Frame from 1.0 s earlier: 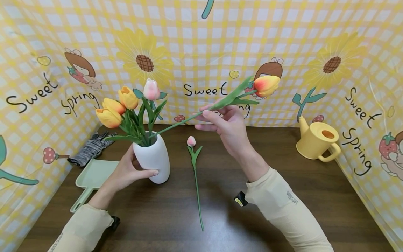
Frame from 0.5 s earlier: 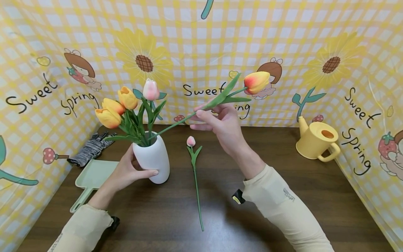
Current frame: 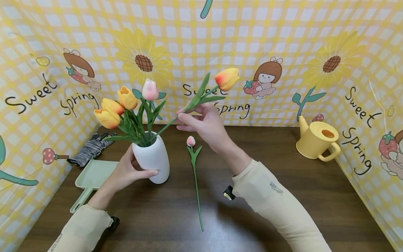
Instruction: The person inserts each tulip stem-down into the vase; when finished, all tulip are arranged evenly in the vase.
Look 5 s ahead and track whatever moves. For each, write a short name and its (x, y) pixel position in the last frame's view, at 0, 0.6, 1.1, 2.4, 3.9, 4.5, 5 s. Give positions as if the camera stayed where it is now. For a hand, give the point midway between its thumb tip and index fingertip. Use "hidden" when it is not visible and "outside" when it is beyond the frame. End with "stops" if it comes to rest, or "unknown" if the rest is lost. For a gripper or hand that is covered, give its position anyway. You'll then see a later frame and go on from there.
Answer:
yellow-orange tulip: (196, 102) (173, 104) (162, 111) (158, 119) stops
right hand: (173, 115) (158, 120) (151, 127) (176, 149) (187, 172) stops

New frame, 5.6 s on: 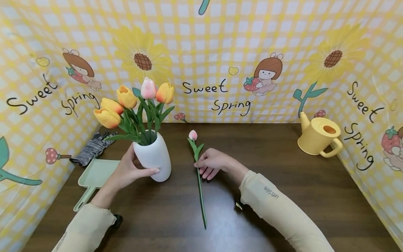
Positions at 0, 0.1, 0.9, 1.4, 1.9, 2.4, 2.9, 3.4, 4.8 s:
pink tulip: (197, 160) (198, 158) (214, 143) (224, 139) (237, 136) (241, 126) (230, 119) (214, 114) (152, 129)
right hand: (190, 167) (191, 165) (204, 155) (210, 148) (211, 142) (214, 129) (202, 123) (187, 123) (145, 139)

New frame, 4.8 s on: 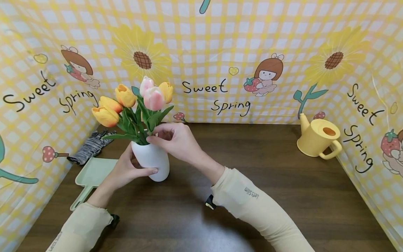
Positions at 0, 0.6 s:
right hand: (144, 138) (162, 136)

